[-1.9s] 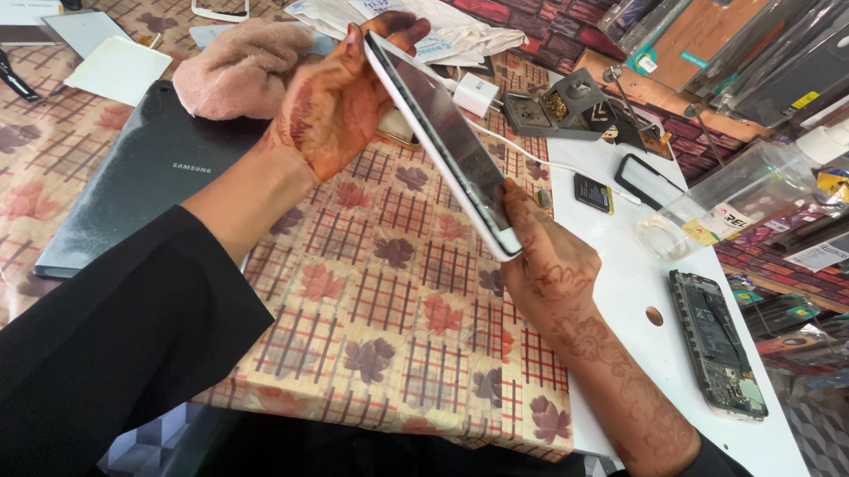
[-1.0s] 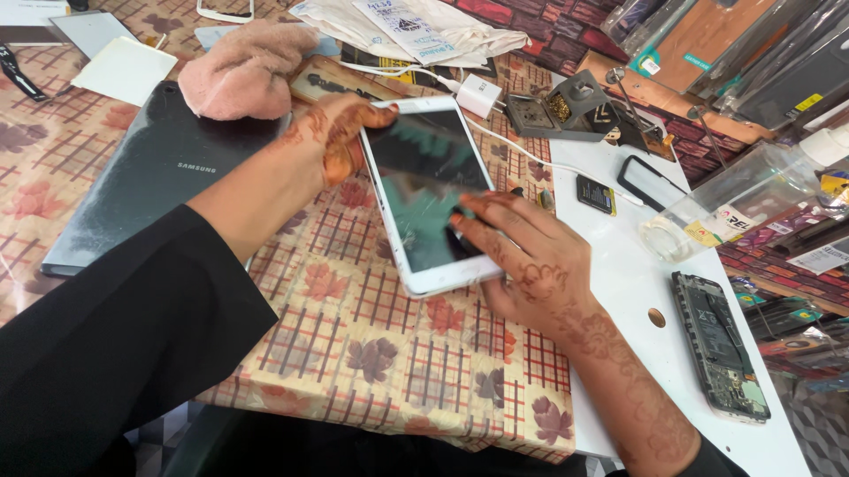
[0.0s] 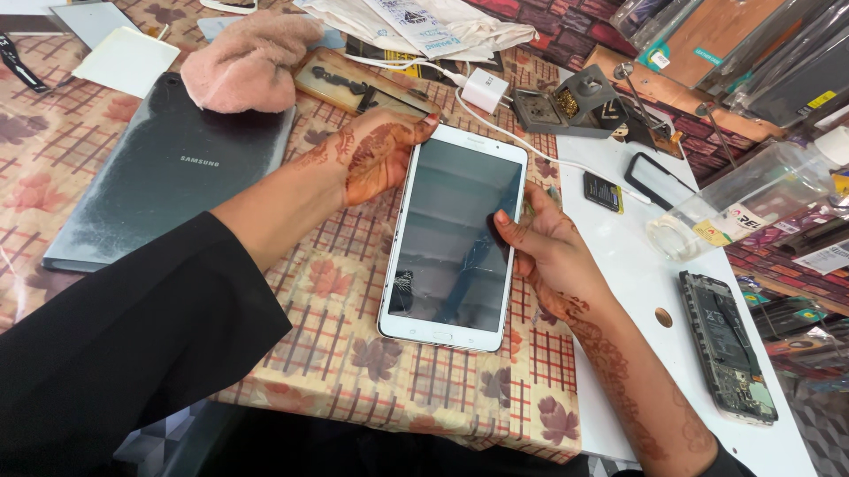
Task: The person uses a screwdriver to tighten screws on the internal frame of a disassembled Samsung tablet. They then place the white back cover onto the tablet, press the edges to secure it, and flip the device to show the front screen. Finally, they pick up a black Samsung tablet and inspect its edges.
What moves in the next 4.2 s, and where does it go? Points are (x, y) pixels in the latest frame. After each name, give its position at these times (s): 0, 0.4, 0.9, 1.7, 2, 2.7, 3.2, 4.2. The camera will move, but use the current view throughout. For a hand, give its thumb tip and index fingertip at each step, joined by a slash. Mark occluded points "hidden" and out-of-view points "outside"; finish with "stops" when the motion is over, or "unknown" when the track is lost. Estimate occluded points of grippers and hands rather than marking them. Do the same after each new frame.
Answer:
white tablet with cracked screen: (455, 236) (455, 237) (455, 236) (468, 196) (471, 196) (476, 192) (463, 162) (619, 173)
pink towel: (247, 65) (247, 65) (247, 65) (247, 65) (247, 65) (247, 65) (247, 65) (180, 42)
left hand: (433, 119)/(442, 126) (432, 122)/(433, 124) (439, 115)/(438, 131) (439, 156)/(437, 167) (441, 157)/(439, 167) (454, 175)/(457, 170) (434, 152)/(443, 147) (326, 97)/outside
right hand: (495, 215)/(497, 184) (498, 218)/(495, 181) (493, 222)/(496, 167) (515, 208)/(506, 224) (506, 214)/(505, 228) (514, 207)/(496, 219) (508, 220)/(493, 215) (657, 195)/(648, 199)

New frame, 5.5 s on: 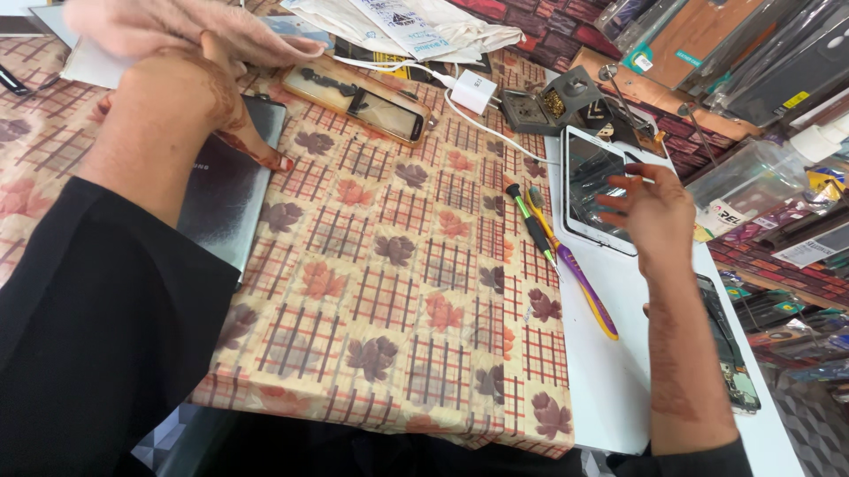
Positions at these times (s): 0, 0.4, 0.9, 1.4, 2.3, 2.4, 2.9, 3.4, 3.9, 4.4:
black Samsung tablet: (202, 186) (200, 183) (193, 189) (194, 193) (232, 179) (261, 172) (492, 232) (552, 245) stops
left hand: (257, 110)/(212, 60) (249, 110)/(205, 65) (250, 111)/(211, 73) (222, 104)/(185, 78) (318, 91)/(285, 85) (325, 71)/(296, 78) (408, 79)/(408, 113) (391, 225)/(408, 193) (385, 190)/(400, 196) (379, 194)/(391, 193)
right hand: (628, 185)/(622, 173) (579, 199)/(577, 194) (560, 211)/(565, 194) (564, 192)/(569, 188) (494, 205)/(486, 208) (498, 210)/(475, 214) (566, 272)/(527, 167) (588, 249)/(557, 176) (581, 240)/(564, 159) (592, 199)/(564, 132)

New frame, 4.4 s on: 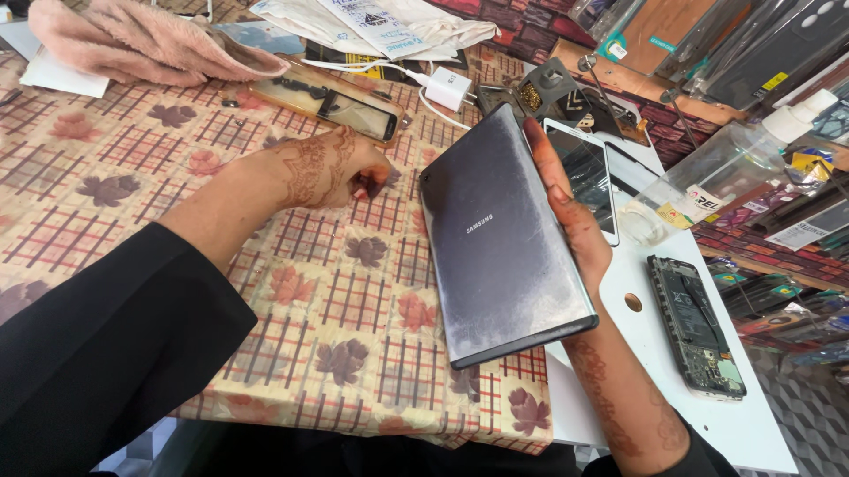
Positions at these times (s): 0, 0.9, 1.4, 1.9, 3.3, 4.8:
black Samsung tablet: (500, 237) (492, 233) (495, 229) (494, 229) (465, 226) (474, 214)
left hand: (353, 193)/(365, 192) (438, 240)/(465, 135) (488, 361)/(554, 243) (479, 351)/(538, 241) (451, 226)/(448, 82) (461, 343)/(524, 317)
right hand: (554, 189)/(528, 123) (578, 181)/(517, 124) (589, 198)/(507, 128) (536, 217)/(514, 144) (485, 161)/(472, 115) (539, 330)/(484, 192)

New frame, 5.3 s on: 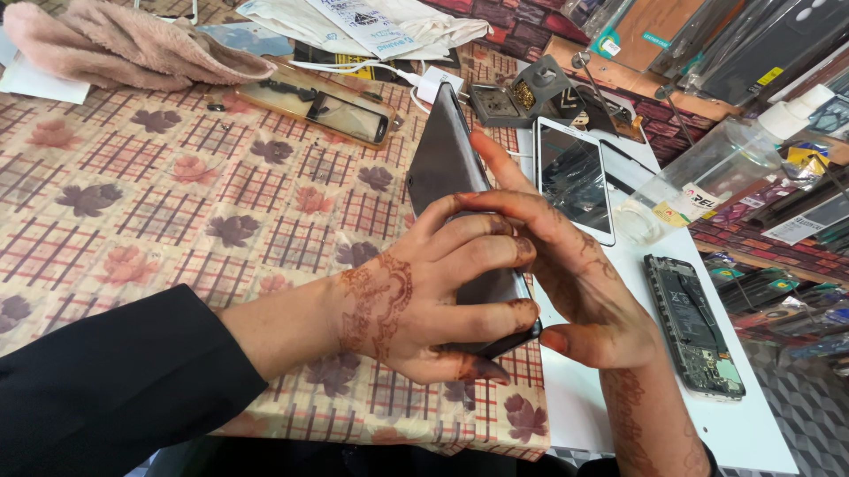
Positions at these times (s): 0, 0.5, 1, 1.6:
left hand: (485, 372)/(530, 321) (510, 364)/(531, 325) (505, 368)/(541, 329) (495, 367)/(505, 210)
right hand: (533, 339)/(473, 194) (512, 323)/(494, 197) (533, 325)/(523, 236) (532, 334)/(526, 239)

